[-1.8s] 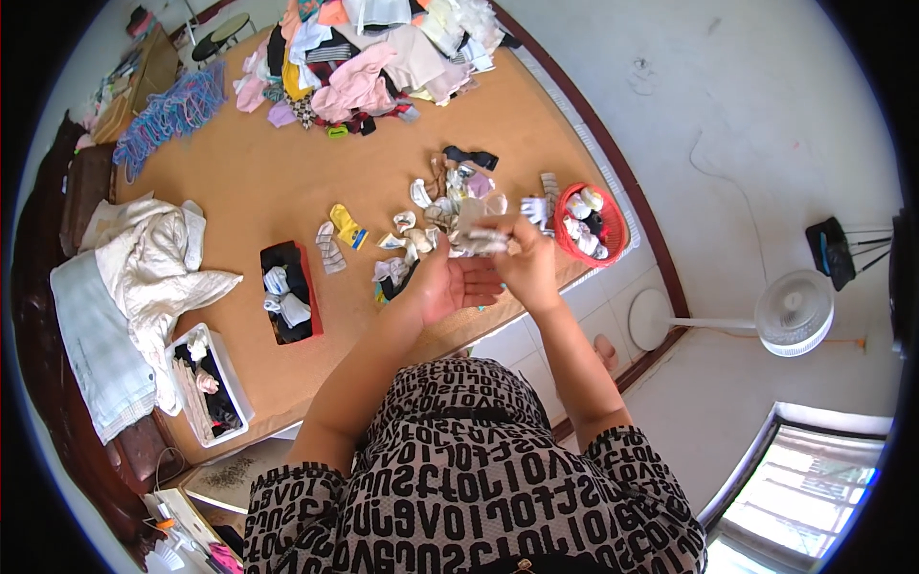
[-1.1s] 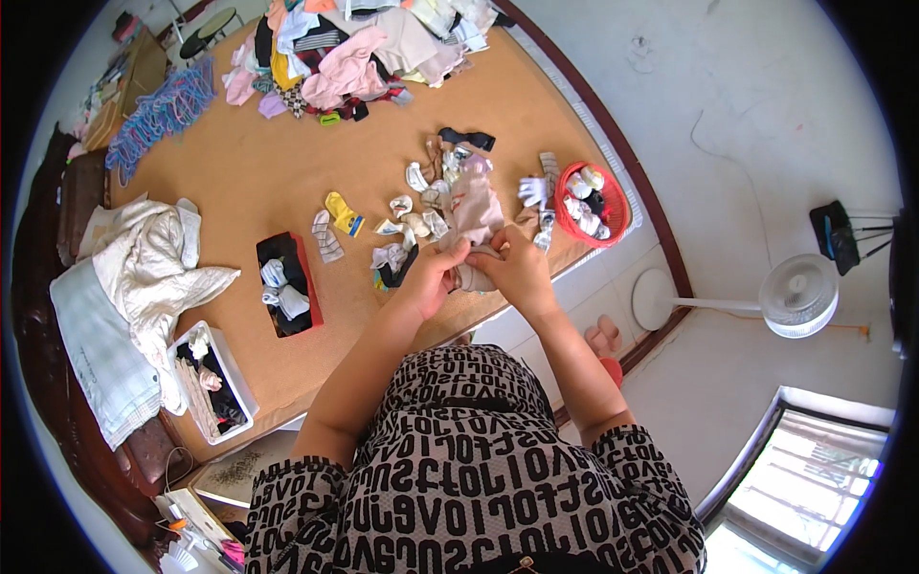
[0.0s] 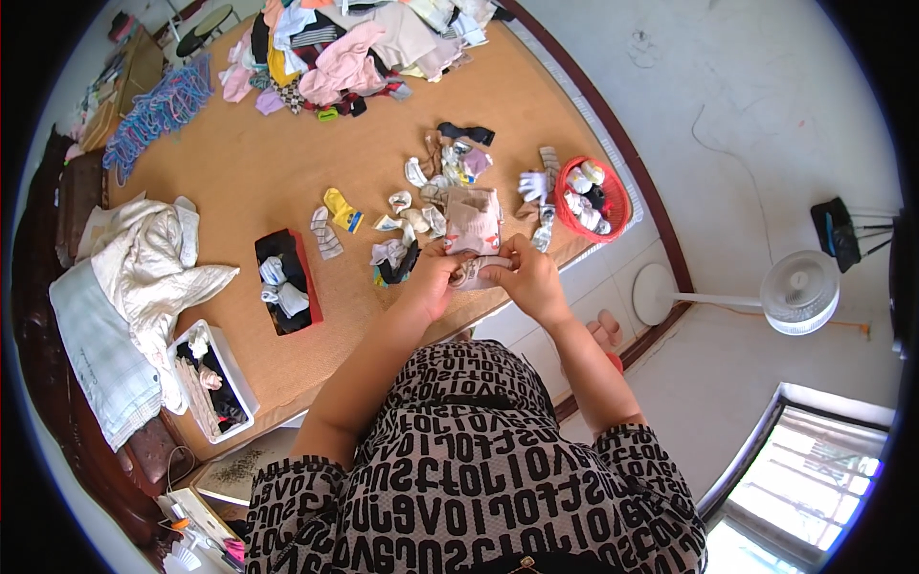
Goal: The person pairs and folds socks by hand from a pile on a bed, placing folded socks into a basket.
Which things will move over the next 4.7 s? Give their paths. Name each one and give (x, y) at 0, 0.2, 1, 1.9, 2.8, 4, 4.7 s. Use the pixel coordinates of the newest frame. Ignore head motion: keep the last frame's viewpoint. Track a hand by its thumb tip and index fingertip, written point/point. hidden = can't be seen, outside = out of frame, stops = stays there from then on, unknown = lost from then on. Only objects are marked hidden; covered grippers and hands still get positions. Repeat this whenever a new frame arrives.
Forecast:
pale pink sock pair: (472, 241) (485, 241) (474, 246) (464, 248) (476, 283) (477, 235) (456, 241)
left hand: (469, 253)/(475, 238) (478, 266)/(484, 241) (476, 256)/(482, 233) (453, 250)/(464, 229) (462, 269)/(475, 263) (479, 262)/(470, 254) (451, 261)/(451, 248)
right hand: (485, 273)/(502, 261) (493, 263)/(507, 253) (504, 259)/(503, 228) (487, 282)/(490, 270) (495, 282)/(475, 259) (486, 240)/(501, 243) (456, 253)/(461, 250)

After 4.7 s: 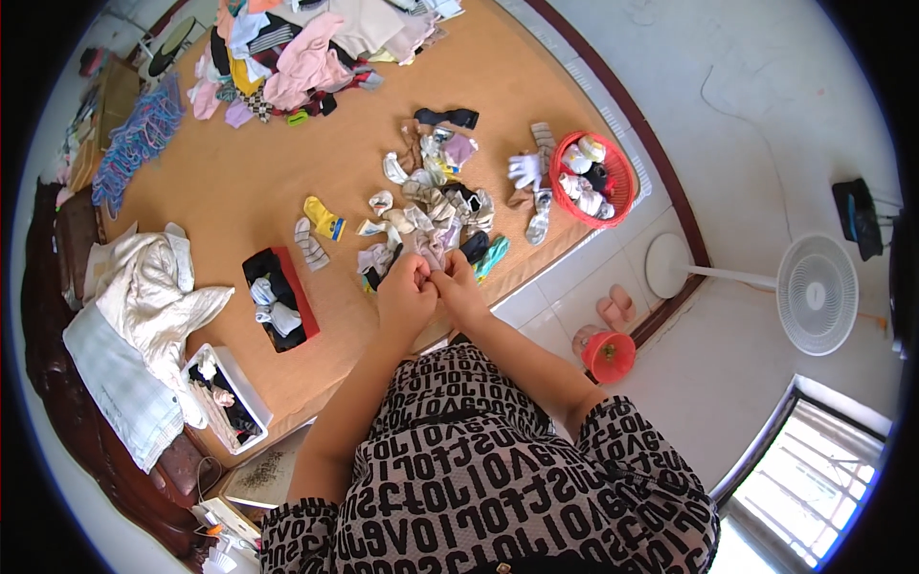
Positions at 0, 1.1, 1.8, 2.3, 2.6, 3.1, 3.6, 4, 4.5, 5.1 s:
pale pink sock pair: (431, 255) (593, 175) stops
beige striped sock pair: (428, 199) (428, 199) (428, 199) (414, 225) (430, 251) (411, 289) (397, 338) (385, 332) (371, 331) (407, 345)
left hand: (424, 282)/(422, 269) (465, 274)/(466, 273) (450, 277)/(453, 276) (403, 257)/(418, 259) (379, 232)/(409, 229) (364, 265)/(383, 264) (353, 296)/(394, 297) (364, 305)/(372, 288) (332, 292)/(344, 276) (342, 288)/(381, 280)
right hand: (432, 270)/(437, 265) (537, 234)/(540, 231) (454, 208)/(458, 206) (433, 237)/(434, 237) (467, 255)/(466, 253) (492, 309)/(482, 284) (442, 347)/(444, 333) (442, 354)/(451, 341) (430, 339)/(422, 337) (532, 364)/(522, 360)

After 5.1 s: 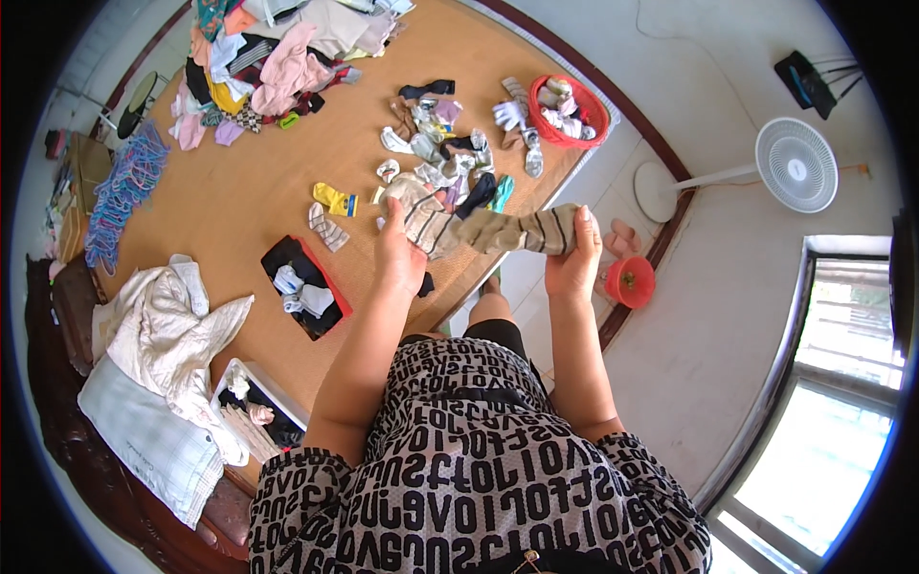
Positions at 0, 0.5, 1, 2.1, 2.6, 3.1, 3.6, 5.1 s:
beige striped sock pair: (467, 228) (457, 220) (447, 228) (456, 235) (485, 229) (490, 245) (481, 263) (493, 216)
left hand: (390, 196)/(424, 187) (454, 216)/(479, 207) (402, 195)/(433, 188) (421, 183)/(443, 202) (487, 234)/(486, 223) (480, 225)/(492, 231) (473, 226)/(485, 231) (482, 232)/(481, 221)
right hand: (585, 210)/(575, 212) (497, 204)/(479, 197) (473, 255)/(475, 246) (479, 214)/(489, 213) (496, 193)/(496, 189) (505, 205)/(506, 198) (503, 243)/(484, 226) (502, 208)/(505, 201)

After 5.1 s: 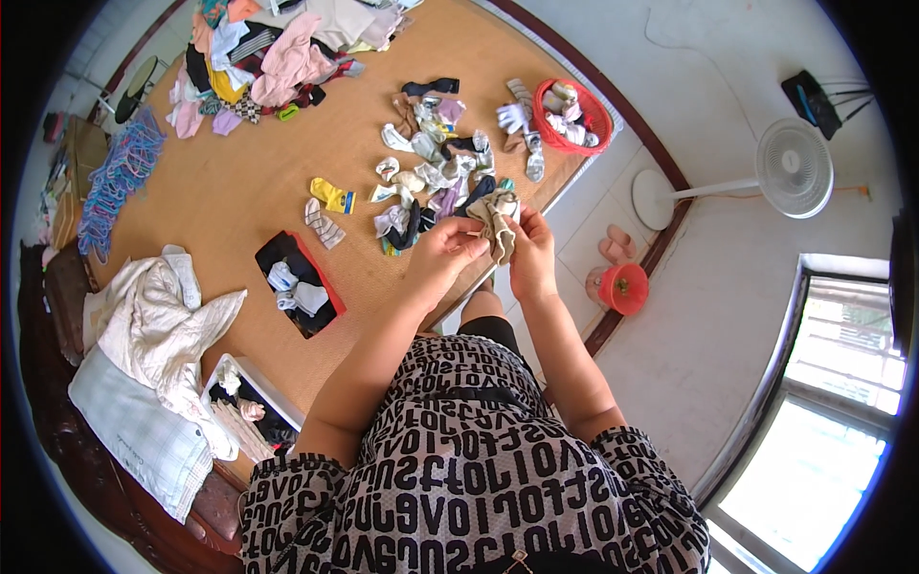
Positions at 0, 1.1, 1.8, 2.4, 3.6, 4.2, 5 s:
beige striped sock pair: (494, 224) (474, 218) (458, 254) (494, 242) (583, 127) (592, 130) (592, 130)
left hand: (484, 241)/(483, 229) (444, 220)/(455, 220) (435, 224)/(447, 229) (486, 208)/(493, 218) (519, 183)/(519, 188) (488, 211)/(491, 217) (455, 231)/(460, 230)
right hand: (505, 217)/(507, 209) (484, 230)/(494, 222) (462, 254)/(454, 253) (498, 238)/(492, 243) (588, 129)/(583, 133) (481, 163)/(476, 156) (428, 134)/(428, 133)

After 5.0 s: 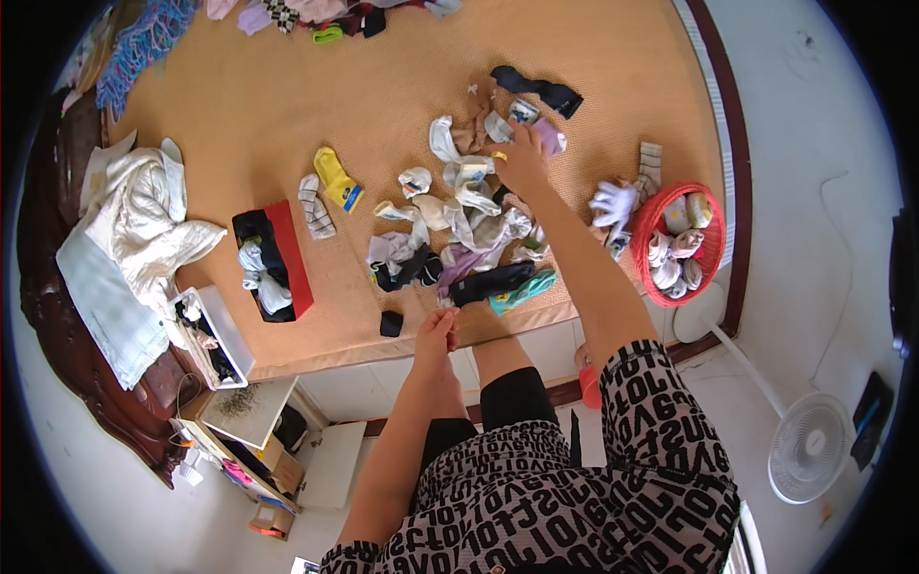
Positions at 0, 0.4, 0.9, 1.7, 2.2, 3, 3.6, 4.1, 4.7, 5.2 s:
gray plaid ankle sock: (511, 119) (459, 206) (492, 288) (493, 385) (535, 366) (495, 366) (475, 367) (515, 361) (480, 334) (482, 355)
left hand: (449, 312)/(457, 310) (437, 272)/(457, 272) (476, 282)/(485, 278) (493, 384)/(503, 376) (481, 368)/(469, 357) (478, 377)/(484, 371) (464, 357)/(460, 349) (497, 406)/(489, 395) (462, 343)/(459, 333) (480, 343)/(481, 341)
right hand: (495, 156)/(498, 152) (479, 245)/(473, 238) (487, 297)/(488, 280) (534, 368)/(521, 353) (613, 378)/(612, 373) (491, 379)/(503, 370) (486, 393)/(493, 381) (545, 355)/(555, 347) (483, 376)/(503, 348) (484, 401)/(478, 375)

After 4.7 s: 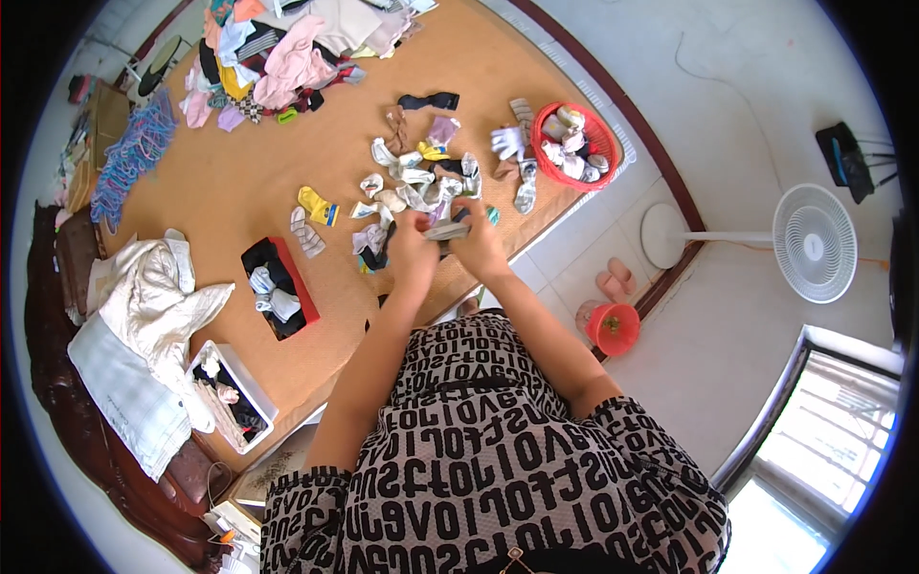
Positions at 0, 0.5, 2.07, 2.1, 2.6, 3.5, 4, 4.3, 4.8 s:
gray plaid ankle sock: (445, 230) (451, 236) (428, 265) (428, 265) hidden hidden hidden hidden hidden
gray plaid ankle sock: (526, 187) (526, 187) (520, 185) (524, 183) (453, 216) (441, 211) (477, 263) (440, 264) (458, 252)
left hand: (432, 230)/(426, 221) (438, 206)/(440, 212) (413, 241)/(417, 243) (417, 240)/(423, 243) (426, 211)/(442, 218) (436, 245)/(430, 238) (466, 272)/(476, 265) (435, 264)/(429, 261) (458, 263)/(458, 264)
right hand: (455, 241)/(458, 211) (458, 243)/(445, 225) (510, 200)/(512, 210) (512, 196)/(514, 207) (480, 246)/(489, 239) (453, 232)/(453, 231) (495, 224)/(486, 230) (441, 274)/(442, 255) (479, 248)/(479, 239)

